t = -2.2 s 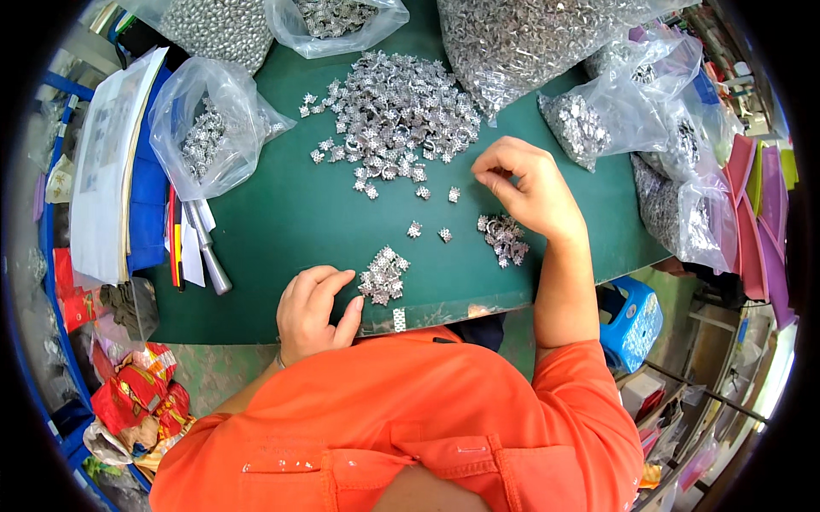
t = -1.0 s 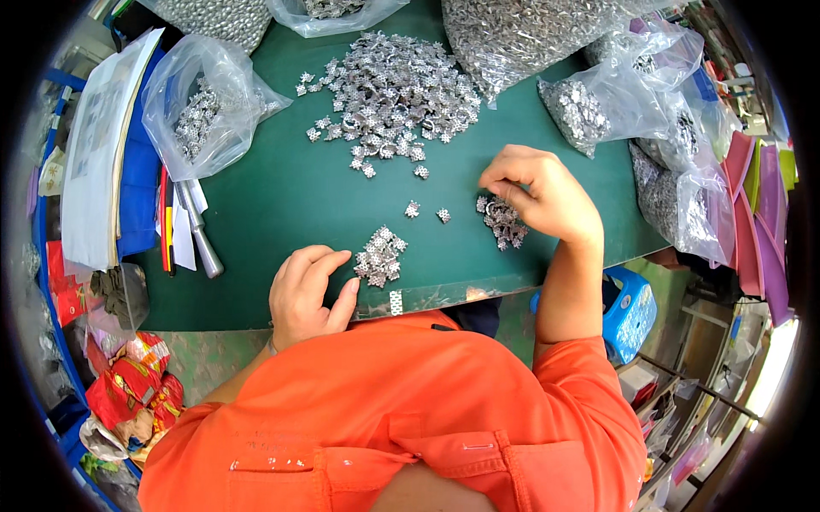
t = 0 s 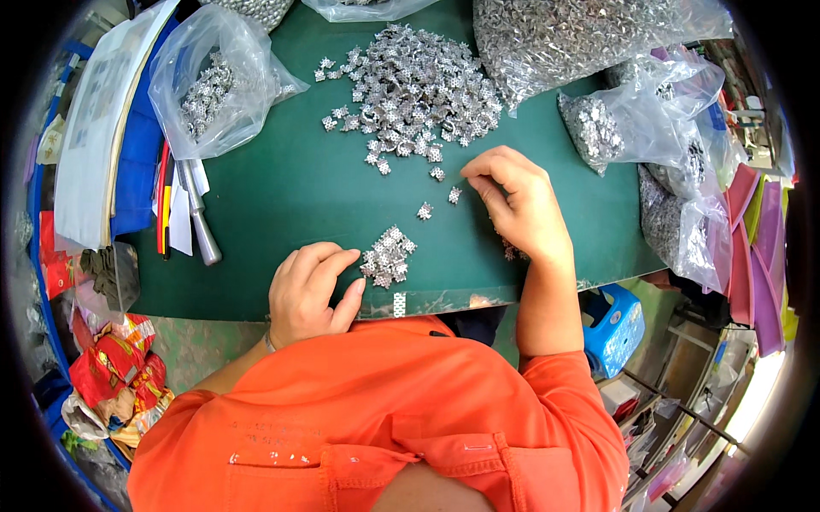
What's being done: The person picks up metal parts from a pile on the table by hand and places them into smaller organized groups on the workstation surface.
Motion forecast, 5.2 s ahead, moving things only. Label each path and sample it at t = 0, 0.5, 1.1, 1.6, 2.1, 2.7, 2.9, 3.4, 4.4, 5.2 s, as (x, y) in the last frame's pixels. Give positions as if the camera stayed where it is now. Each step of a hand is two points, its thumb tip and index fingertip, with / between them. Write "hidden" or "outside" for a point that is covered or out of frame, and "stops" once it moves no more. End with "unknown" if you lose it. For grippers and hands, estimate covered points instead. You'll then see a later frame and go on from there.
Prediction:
small silver metal part: (424, 211) (424, 211) (424, 211) (424, 211) (431, 181) hidden hidden hidden hidden hidden
right hand: (470, 184)/(467, 177) (444, 201)/(439, 193) (432, 207)/(426, 199) (454, 168)/(449, 159) (444, 178)/(438, 168) (446, 175)/(427, 164) (461, 185)/(458, 175) (461, 202)/(460, 193) (479, 187)/(479, 178) (450, 180)/(448, 170)

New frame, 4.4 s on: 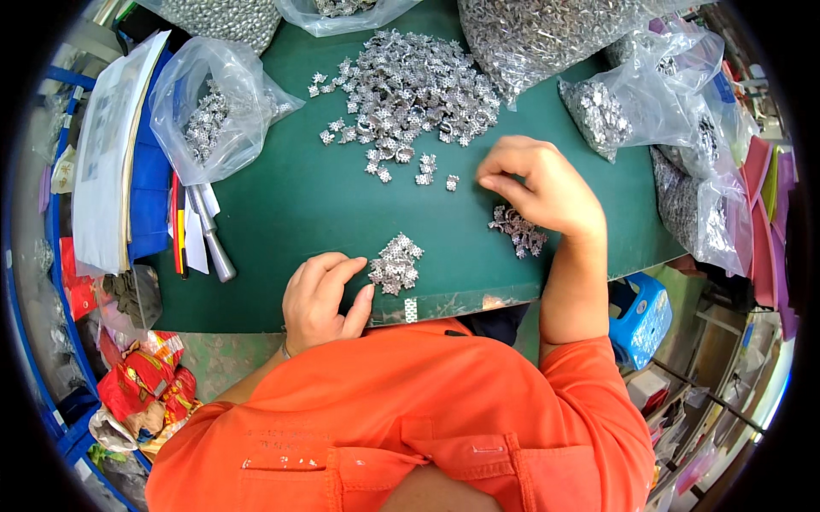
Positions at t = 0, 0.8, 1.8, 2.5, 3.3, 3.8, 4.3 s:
right hand: (484, 185)/(483, 176) (454, 181)/(450, 171) (470, 172)/(464, 167) (444, 181)/(441, 175) (443, 194)/(407, 175) (484, 165)/(454, 150) (440, 193)/(433, 183)

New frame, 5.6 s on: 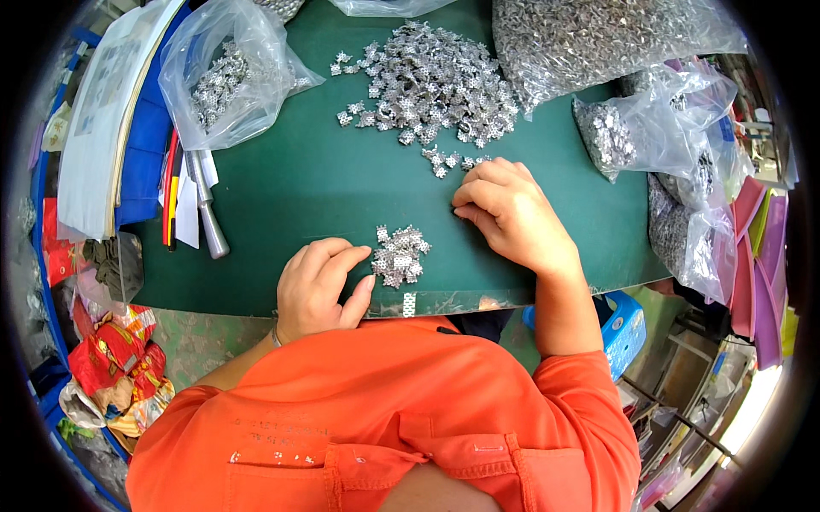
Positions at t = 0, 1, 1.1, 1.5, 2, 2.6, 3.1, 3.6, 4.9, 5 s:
small silver metal part: (468, 163) (468, 163) (468, 163) (468, 163) (468, 163) (465, 167) (464, 173) (419, 235) hidden hidden
right hand: (465, 210)/(463, 202) (510, 174)/(506, 166) (508, 177)/(505, 168) (483, 195)/(485, 186) (486, 174)/(486, 164) (467, 171)/(467, 158) (497, 158)/(495, 148) (442, 214)/(439, 206) (479, 196)/(480, 187) (500, 200)/(500, 194)

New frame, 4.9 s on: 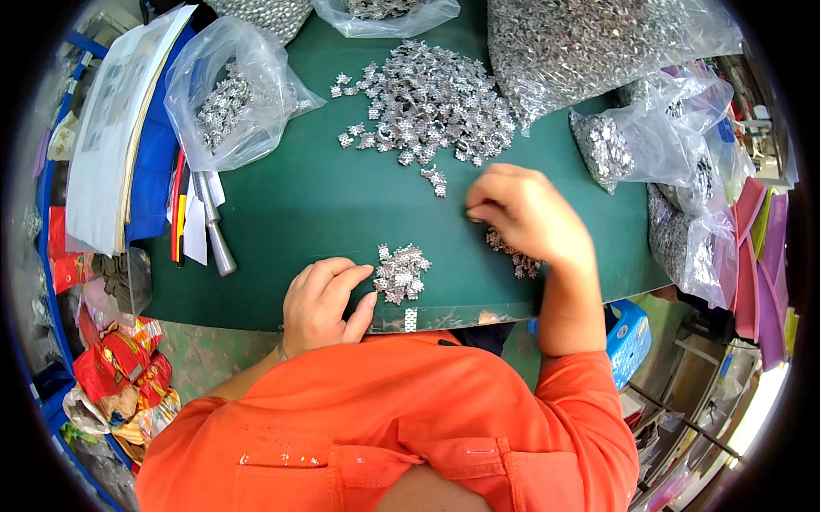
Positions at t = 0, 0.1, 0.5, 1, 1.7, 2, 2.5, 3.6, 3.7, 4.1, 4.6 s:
small silver metal part: hidden hidden hidden (430, 173) (430, 173) (421, 174) (448, 204) hidden hidden hidden hidden
small silver metal part: hidden hidden hidden hidden hidden hidden hidden hidden hidden (356, 215) (384, 209)
right hand: (478, 213)/(479, 204) (499, 216)/(499, 210) (445, 189)/(444, 180) (454, 196)/(455, 187) (449, 181)/(454, 173) (434, 192)/(426, 182) (470, 216)/(464, 213) (462, 187)/(434, 167) (439, 188)/(404, 167) (454, 186)/(431, 171) (399, 208)/(391, 202)

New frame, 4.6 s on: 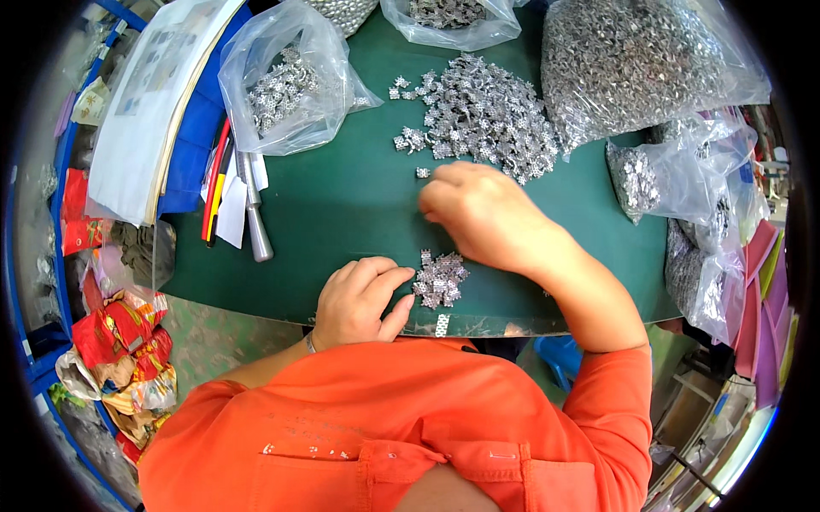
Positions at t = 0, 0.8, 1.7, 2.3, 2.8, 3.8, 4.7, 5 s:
small silver metal part: hidden hidden hidden hidden (472, 197) (477, 203) (488, 210) (492, 217)
right hand: (443, 216)/(436, 209) (452, 173)/(440, 166) (506, 199)/(506, 193) (501, 215)/(504, 209) (495, 212)/(498, 205) (482, 197)/(481, 186) (496, 201)/(494, 190) (502, 209)/(501, 203)

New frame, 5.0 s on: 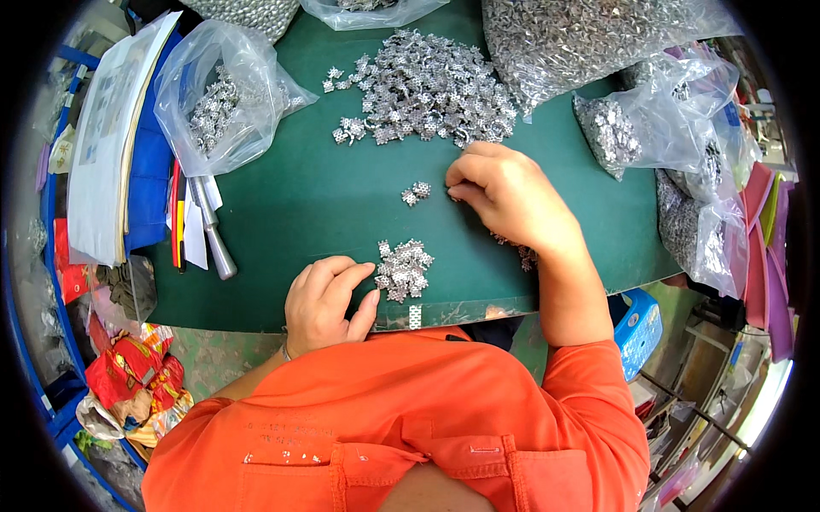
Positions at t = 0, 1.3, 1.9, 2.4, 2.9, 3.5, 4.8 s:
small silver metal part: (420, 189) (447, 185) (446, 194) (443, 195) (443, 195) (440, 204) hidden
right hand: (463, 185)/(461, 178) (460, 178)/(454, 168) (456, 187)/(452, 177) (472, 167)/(468, 159) (493, 181)/(484, 175) (446, 200)/(446, 193) (456, 175)/(421, 161)

